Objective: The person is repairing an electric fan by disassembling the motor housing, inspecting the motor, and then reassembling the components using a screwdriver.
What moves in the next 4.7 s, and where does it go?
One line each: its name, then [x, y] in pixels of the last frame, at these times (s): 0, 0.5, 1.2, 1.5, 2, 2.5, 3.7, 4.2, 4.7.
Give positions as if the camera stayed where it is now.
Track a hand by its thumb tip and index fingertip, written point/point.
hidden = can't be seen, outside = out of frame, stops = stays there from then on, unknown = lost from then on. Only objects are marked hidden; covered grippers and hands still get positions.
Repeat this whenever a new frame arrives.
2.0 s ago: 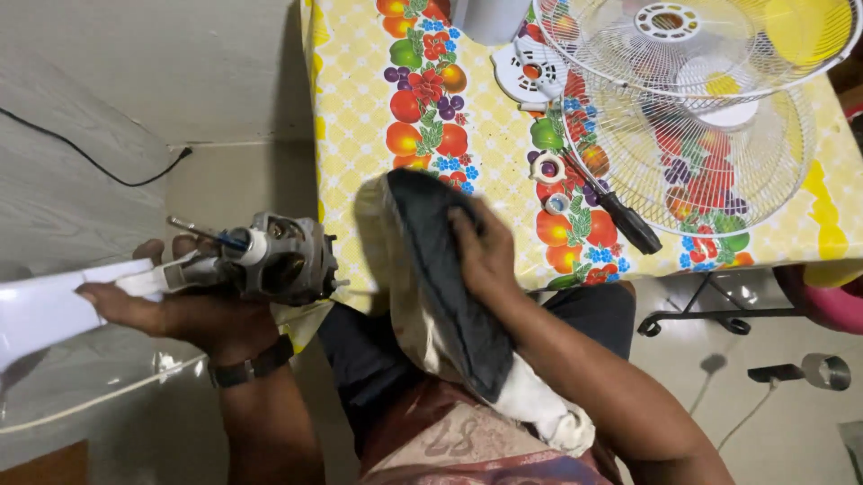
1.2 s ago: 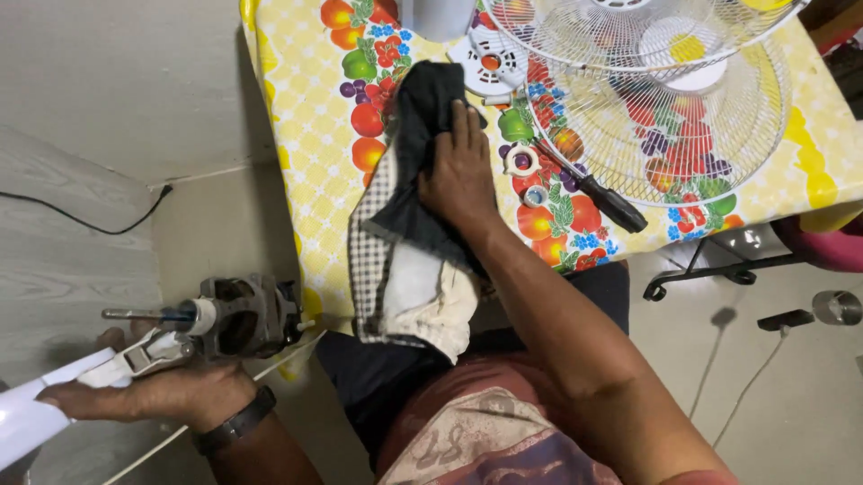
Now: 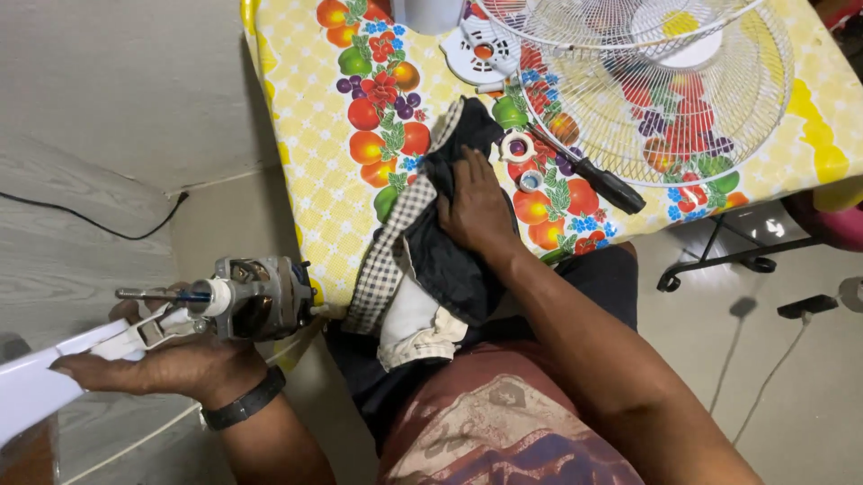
white fan body with exposed motor: [111, 348] [105, 338] [128, 300] [125, 301] [184, 228] [289, 124] [280, 155] [281, 146] [281, 145]
black cloth with checkered lining: [434, 242] [396, 254] [406, 234] [394, 217] [402, 260] [401, 253] stops
left hand: [72, 364]/[88, 324] [65, 357]/[68, 312] [121, 305]/[173, 264] [112, 317]/[168, 269] [196, 229]/[247, 195] [335, 136]/[369, 119] [352, 188]/[371, 120] [355, 175]/[366, 118] [351, 176]/[365, 115]
right hand: [440, 197]/[454, 165] [394, 211]/[369, 184] [411, 183]/[401, 158] [399, 188]/[389, 158] [435, 181]/[435, 159] [463, 233]/[466, 214] [454, 226]/[465, 218] [452, 222]/[458, 208] [452, 221]/[457, 206]

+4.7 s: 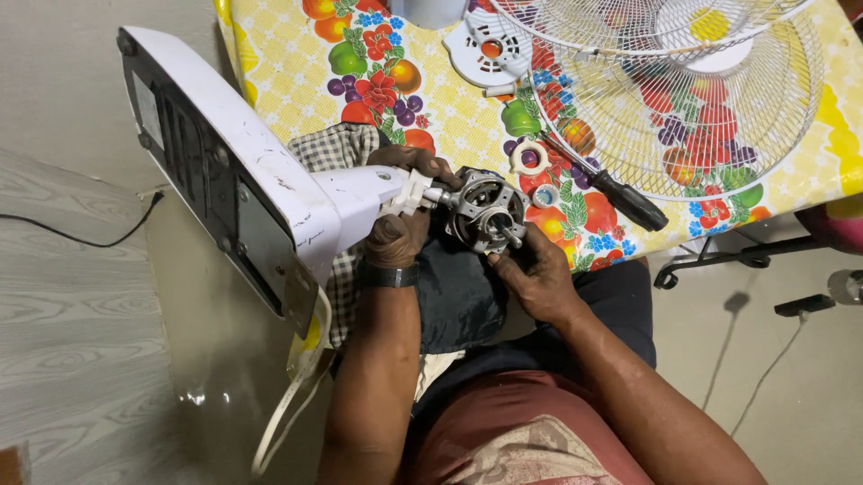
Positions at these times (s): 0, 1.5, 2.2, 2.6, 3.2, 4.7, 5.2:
white fan body with exposed motor: [310, 198] [285, 189] [279, 185] [274, 186] [264, 191] [234, 194] [243, 192]
black-handled screwdriver: [611, 187] [611, 187] [610, 202] [614, 212] [496, 245] [477, 244] [477, 244]
white plastic ring nut: [530, 158] [530, 158] [530, 158] [530, 158] [530, 158] [457, 193] [452, 198]
left hand: [398, 231]/[407, 153] [320, 203]/[357, 156] [305, 204]/[348, 159] [296, 212]/[342, 165] [273, 222]/[323, 166] [257, 214]/[307, 166] [258, 210]/[310, 166]
right hand: [493, 253]/[498, 236] [530, 248]/[530, 241] [634, 222]/[653, 193] [637, 227]/[655, 199] [515, 253]/[531, 221] [499, 187]/[495, 145] [636, 191]/[665, 155]

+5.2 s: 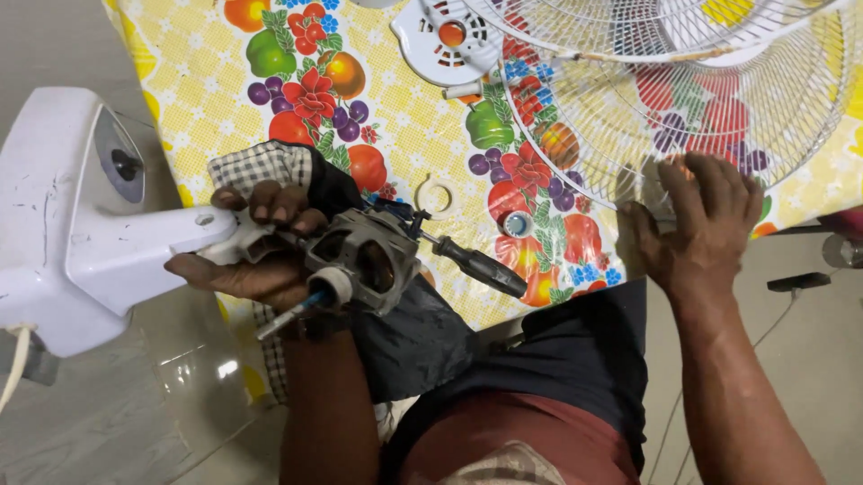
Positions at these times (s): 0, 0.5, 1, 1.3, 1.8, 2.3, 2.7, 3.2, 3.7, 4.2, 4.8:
white fan body with exposed motor: [142, 245] [153, 243] [128, 250] [118, 247] [121, 244] [113, 238] [106, 248] [106, 254] [110, 252] [112, 245] [124, 244]
white vented motor cover: [450, 35] [450, 35] [450, 35] [412, 44] [386, 47] [307, 103] [345, 118] stops
small white plastic pin: [462, 90] [462, 90] [462, 90] [462, 90] [462, 90] [462, 90] [436, 111] [420, 104] [424, 116] stops
left hand: [169, 259]/[224, 205] [178, 254]/[231, 203] [169, 265]/[217, 208] [167, 261]/[212, 209] [168, 257]/[216, 205] [165, 259]/[214, 203] [160, 265]/[206, 210] [158, 267]/[206, 212] [157, 265]/[213, 208] [160, 266]/[219, 206] [163, 260]/[224, 210]
right hand: [624, 204]/[658, 167] [653, 191]/[666, 166] [438, 127]/[458, 57] [382, 100]/[423, 9] [348, 91]/[392, 8] [297, 163]/[307, 77] [447, 120]/[425, 90] [433, 134]/[411, 114] [453, 137]/[439, 120] [467, 153]/[455, 150] [612, 239]/[617, 222]

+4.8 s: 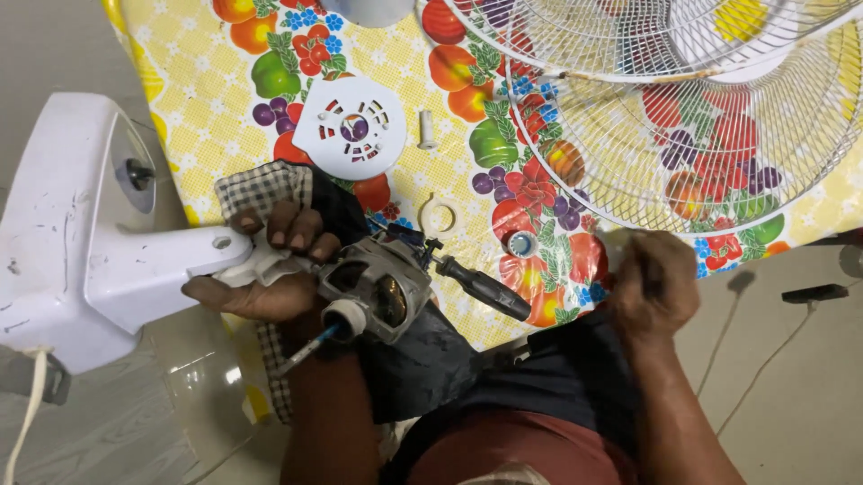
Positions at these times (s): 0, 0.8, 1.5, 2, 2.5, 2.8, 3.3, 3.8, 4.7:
white fan body with exposed motor: [155, 263] [163, 277] outside [24, 73] [82, 67] [91, 75] [114, 74] [138, 73] [152, 123]
black cloth with checkered lining: [384, 357] [384, 357] [384, 357] [384, 357] [384, 357] [384, 357] [384, 357] [384, 357] [413, 310]
left hand: [190, 277]/[250, 229] [184, 280]/[241, 226] outside [27, 26]/[80, 6] [146, 19]/[180, 24] [198, 22]/[217, 32] unknown
right hand: [636, 257]/[642, 240] [618, 238]/[628, 228] [635, 242]/[646, 235] [639, 240]/[646, 230] [634, 235]/[641, 228] [634, 232]/[640, 222] [635, 229]/[641, 220] stops

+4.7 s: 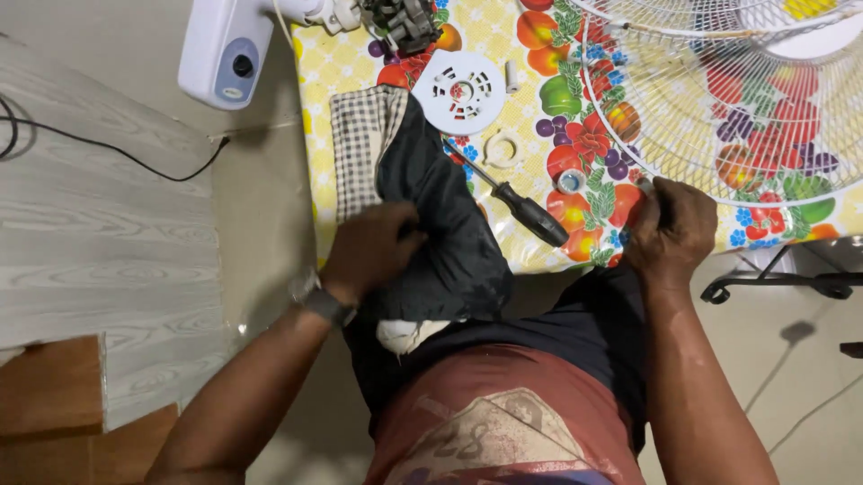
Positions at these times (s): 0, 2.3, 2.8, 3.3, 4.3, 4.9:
black cloth with checkered lining: [421, 229] [133, 335] [267, 324] [274, 330] [280, 269] [280, 269]
left hand: [419, 239]/[412, 225] [77, 346]/[88, 348] [222, 353]/[223, 356] [224, 333]/[226, 336] [403, 269]/[406, 248] [505, 270]/[510, 256]
right hand: [652, 195]/[656, 185] [652, 200]/[657, 193] [641, 203]/[648, 199] [640, 208]/[641, 200] [582, 238]/[588, 238] [513, 259]/[522, 237]

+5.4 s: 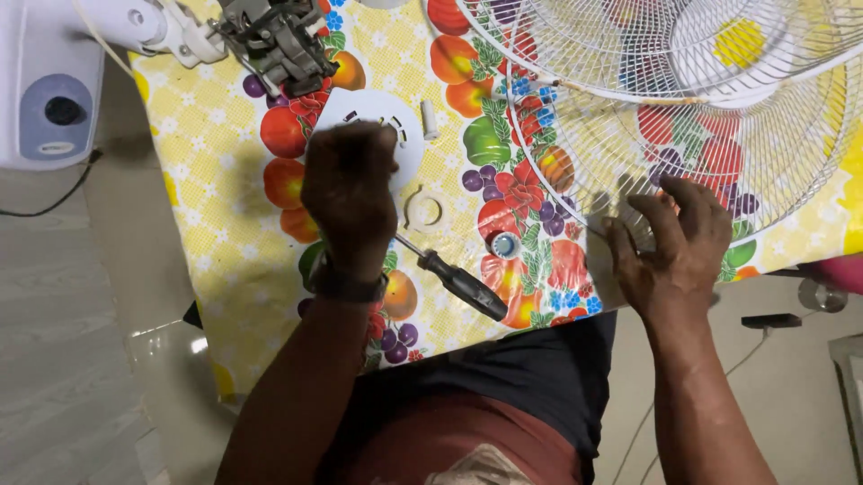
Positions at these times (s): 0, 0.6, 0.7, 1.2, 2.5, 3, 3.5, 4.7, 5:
white wire fan grille with open hub: [647, 13] [647, 13] [647, 13] [647, 13] [697, 26] [690, 36] outside outside outside
left hand: [387, 144]/[372, 141] [399, 137]/[383, 131] [399, 135]/[383, 130] [400, 126]/[385, 123] [405, 117]/[393, 113] [411, 117]/[400, 114] [409, 125]/[399, 124] [360, 342]/[352, 340] [368, 343]/[359, 340]
right hand: [614, 225]/[635, 204] [579, 209]/[612, 172] [579, 209]/[615, 168] [634, 186]/[665, 161] [714, 212]/[727, 192] [673, 225]/[665, 203] outside outside outside

